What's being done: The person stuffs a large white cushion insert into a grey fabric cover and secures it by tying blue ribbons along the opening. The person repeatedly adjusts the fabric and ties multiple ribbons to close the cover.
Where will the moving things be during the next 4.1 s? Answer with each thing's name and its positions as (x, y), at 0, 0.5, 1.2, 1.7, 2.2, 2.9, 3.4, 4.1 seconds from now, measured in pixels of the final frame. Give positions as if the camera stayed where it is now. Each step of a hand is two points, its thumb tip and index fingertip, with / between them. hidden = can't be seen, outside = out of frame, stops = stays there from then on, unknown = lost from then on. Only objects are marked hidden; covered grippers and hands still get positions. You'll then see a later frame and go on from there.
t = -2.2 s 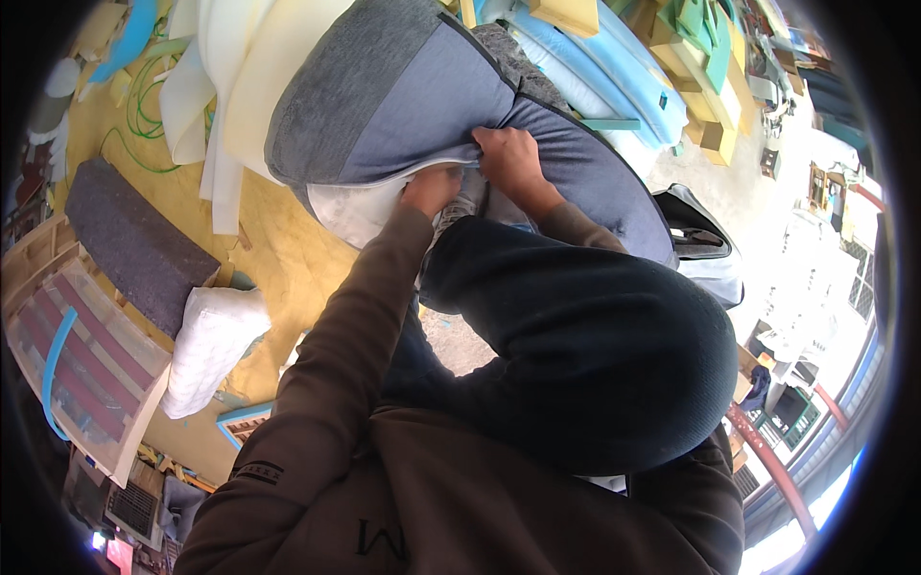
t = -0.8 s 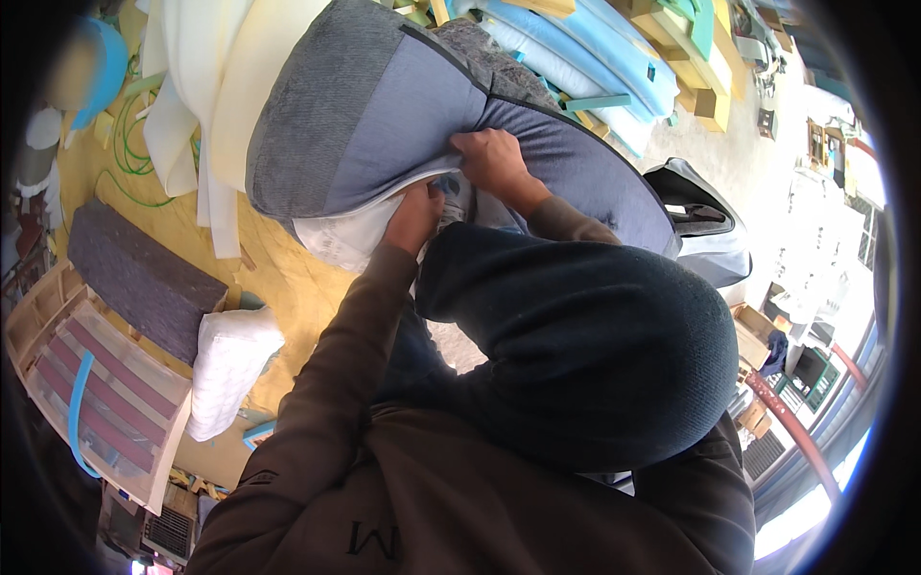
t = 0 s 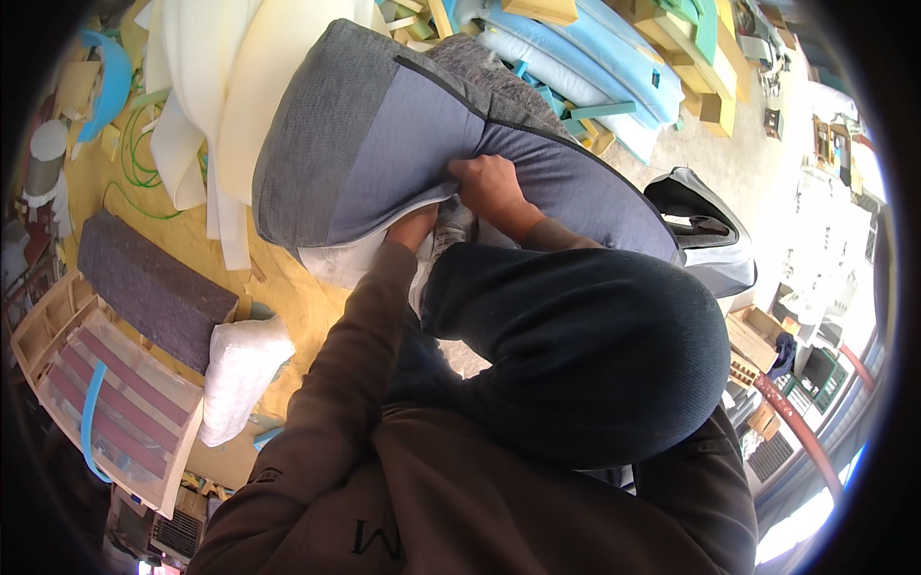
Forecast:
grey-blue fabric cushion cover: (453, 137) (455, 146) (471, 151) (479, 151) (477, 153) (486, 142) (501, 165) (490, 149)
blue ribbon: hidden hidden hidden hidden hidden (443, 209) (452, 227) (421, 229)
left hand: (446, 193)/(436, 174) (428, 170)/(417, 155) (423, 159)/(419, 148) (423, 157)/(421, 148) (425, 154)/(425, 147) (429, 155)/(432, 151) (420, 240)/(427, 222) (388, 212)/(405, 186)
right hand: (463, 181)/(459, 178) (476, 218)/(476, 213) (451, 217)/(457, 215) (459, 210)/(458, 211) (464, 230)/(468, 230) (461, 263)/(466, 254) (462, 249)/(468, 234) (446, 408)/(440, 397)

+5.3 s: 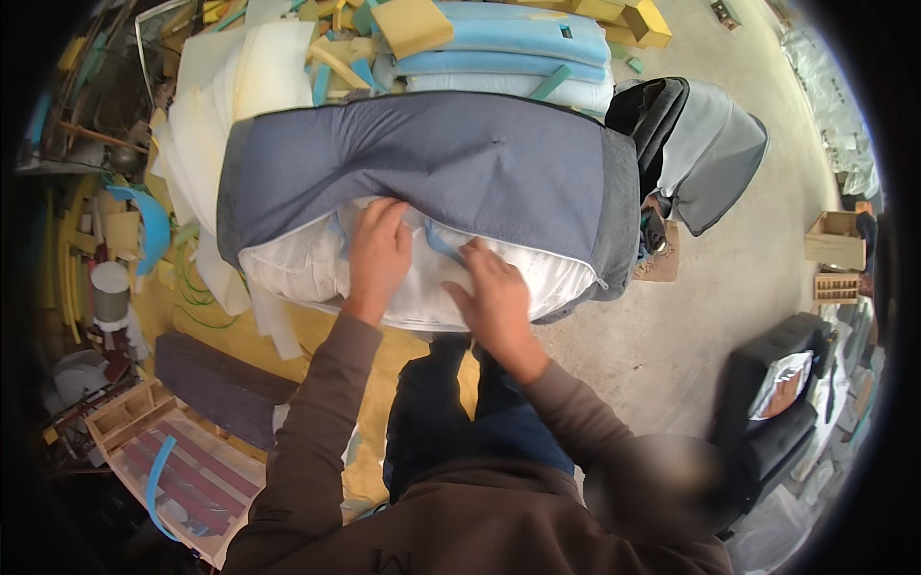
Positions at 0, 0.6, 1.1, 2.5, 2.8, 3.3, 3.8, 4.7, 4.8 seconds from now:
grey-blue fabric cushion cover: (424, 155) (450, 132) (501, 130) (513, 152) (514, 156) (501, 151) (501, 154) (494, 148) (494, 147)
blue ribbon: (443, 244) (470, 245) (466, 223) (463, 226) (460, 224) (463, 217) (460, 217) (471, 233) (472, 231)
left hand: (409, 230)/(406, 202) (473, 201)/(488, 174) (479, 154)/(489, 149) (479, 170)/(471, 179) (479, 172)/(471, 179) (475, 173)/(468, 177) (477, 172)/(471, 179) (480, 171)/(474, 172) (481, 171)/(474, 172)
right hand: (460, 283)/(469, 258) (475, 295)/(475, 300) (478, 252)/(464, 263) (467, 214)/(463, 210) (464, 214)/(466, 214) (467, 205)/(468, 207) (473, 198)/(470, 205) (493, 215)/(489, 223) (494, 214)/(490, 216)

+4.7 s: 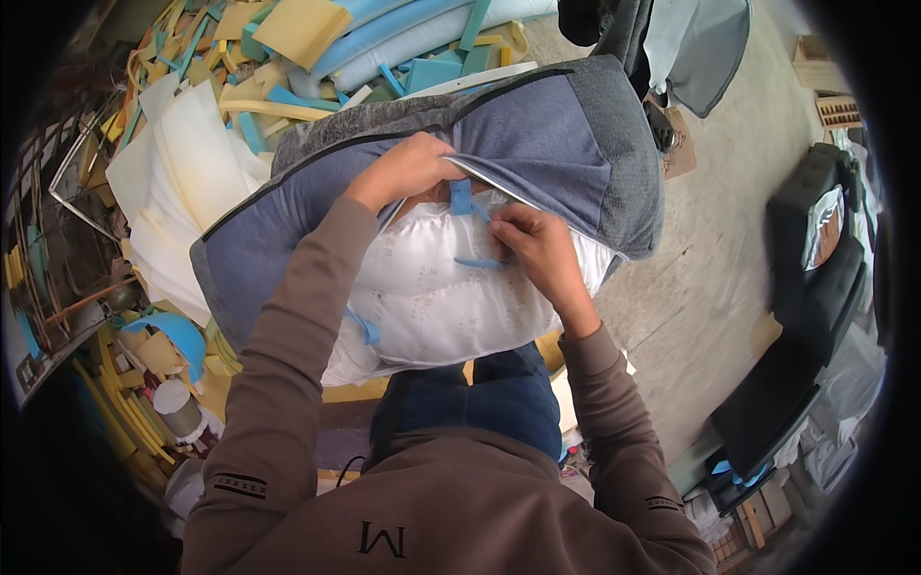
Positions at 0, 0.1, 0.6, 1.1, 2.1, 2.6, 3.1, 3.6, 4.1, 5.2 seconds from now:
grey-blue fabric cushion cover: (460, 137) (459, 136) (452, 135) (452, 139) (441, 138) (425, 136) (418, 136) (416, 134) (401, 154) (397, 229)
blue ribbon: (482, 260) (482, 260) (484, 253) (484, 259) (485, 232) (478, 244) (458, 210) (457, 215) (454, 251) (482, 257)
left hand: (458, 173)/(451, 173) (459, 174)/(451, 173) (463, 171)/(452, 175) (463, 172)/(453, 177) (470, 172)/(456, 174) (468, 174)/(460, 178) (476, 172)/(461, 178) (479, 172)/(464, 170) (460, 218)/(454, 194) (453, 260)/(435, 235)
right hand: (496, 224)/(494, 231) (496, 223)/(493, 225) (499, 223)/(498, 218) (481, 217)/(482, 212) (495, 232)/(509, 214) (494, 216)/(496, 208) (468, 230)/(466, 201) (431, 271)/(425, 264) (454, 279)/(448, 273) (531, 253)/(517, 251)

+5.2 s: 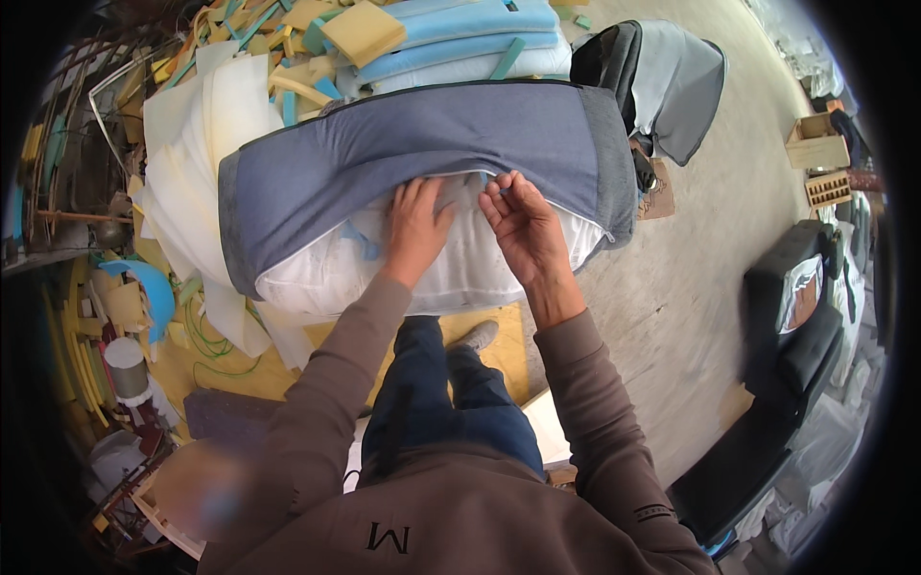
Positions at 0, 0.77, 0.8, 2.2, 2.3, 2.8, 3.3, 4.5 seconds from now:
grey-blue fabric cushion cover: (429, 137) (419, 149) (421, 147) (452, 166) (452, 159) stops
blue ribbon: (486, 177) (442, 224) (445, 224) (444, 253) (452, 251) (451, 245) (458, 232) (457, 231)
left hand: (455, 210)/(445, 186) (475, 209)/(453, 184) (476, 210)/(454, 186) (465, 203)/(462, 184) (467, 200)/(469, 182) (368, 408)/(357, 407) (356, 466)/(349, 472) (271, 360)/(320, 404)
right hand: (526, 181)/(514, 178) (461, 245)/(450, 254) (458, 252)/(447, 261) (445, 294)/(438, 300) (453, 287)/(444, 294) (448, 270)/(442, 277) (470, 252)/(464, 258) (456, 247)/(454, 251)

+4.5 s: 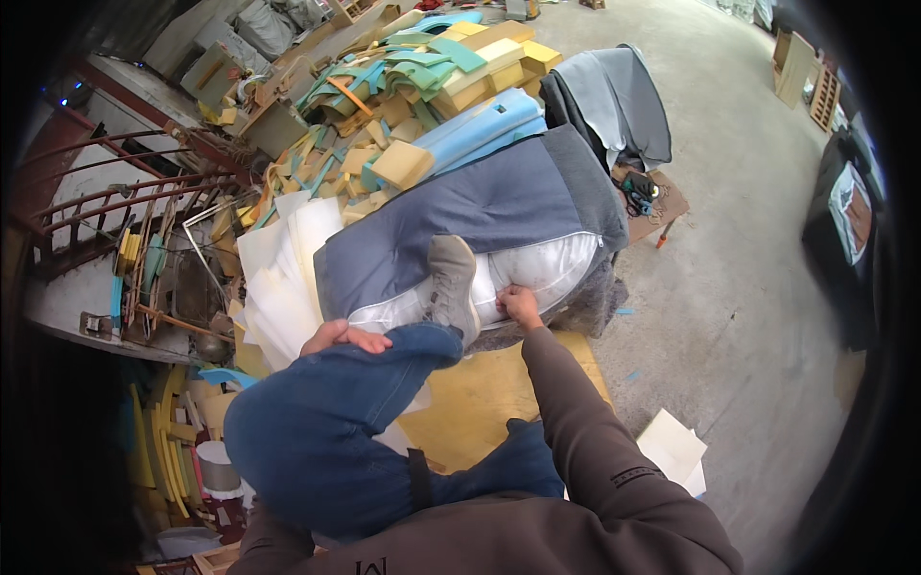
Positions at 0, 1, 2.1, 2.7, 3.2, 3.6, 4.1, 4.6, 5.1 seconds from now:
grey-blue fabric cushion cover: (468, 208) (481, 212) (485, 217) (488, 204) (492, 170) (475, 183) (463, 182) (470, 205) (479, 197)
blue ribbon: (494, 277) (506, 275) (497, 280) (494, 245) (476, 204) (461, 214) (464, 186) (465, 185) (482, 185)
left hand: (340, 321)/(370, 351) (441, 258)/(442, 248) (417, 257)/(424, 254) (429, 230)/(430, 227) (479, 239)/(471, 236) (473, 221)/(478, 225) (454, 188)/(462, 217) (454, 187)/(456, 214) (472, 186)/(474, 215)
right hand: (497, 291)/(496, 296) (522, 288)/(518, 293) (509, 286)/(505, 290) (502, 246)/(498, 252) (470, 193)/(468, 202) (464, 194)/(459, 200) (499, 220)/(506, 215) (501, 233)/(512, 226) (494, 240)/(499, 234)

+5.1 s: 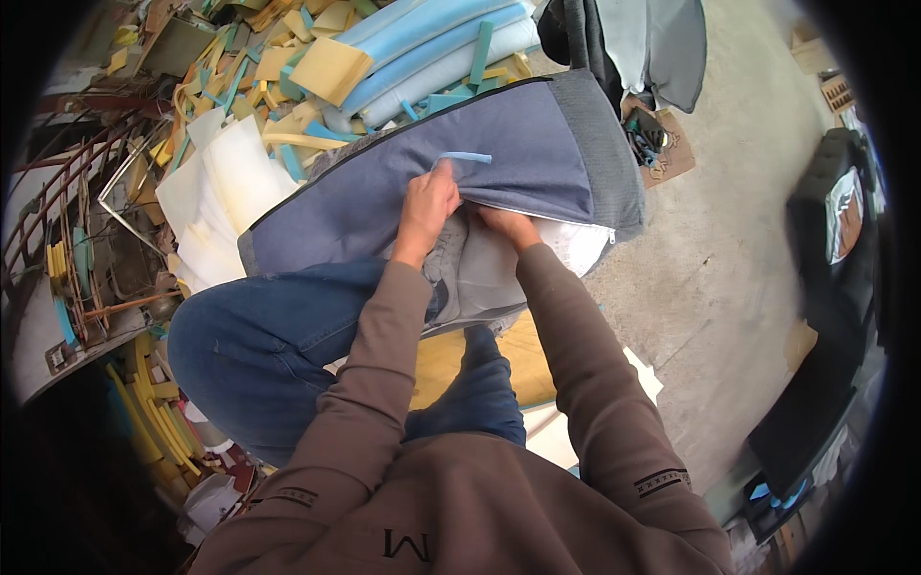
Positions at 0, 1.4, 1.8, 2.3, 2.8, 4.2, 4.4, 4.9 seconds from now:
grey-blue fabric cushion cover: (446, 151) (427, 174) (447, 188) (484, 175) (495, 167) (465, 186) (466, 178) (463, 177)
blue ribbon: (458, 157) (427, 186) (458, 220) (469, 240) (455, 251) (453, 257) stops
left hand: (442, 161)/(446, 204) (430, 199)/(438, 237) (463, 237)/(466, 270) (477, 215)/(464, 188) (460, 197)/(455, 183) (453, 206)/(452, 194) (457, 196)/(457, 190) (460, 212)/(461, 220)
right hand: (465, 200)/(470, 187) (467, 191)/(473, 179) (476, 226)/(475, 219) (466, 228)/(461, 240) (462, 236)/(456, 241) unknown

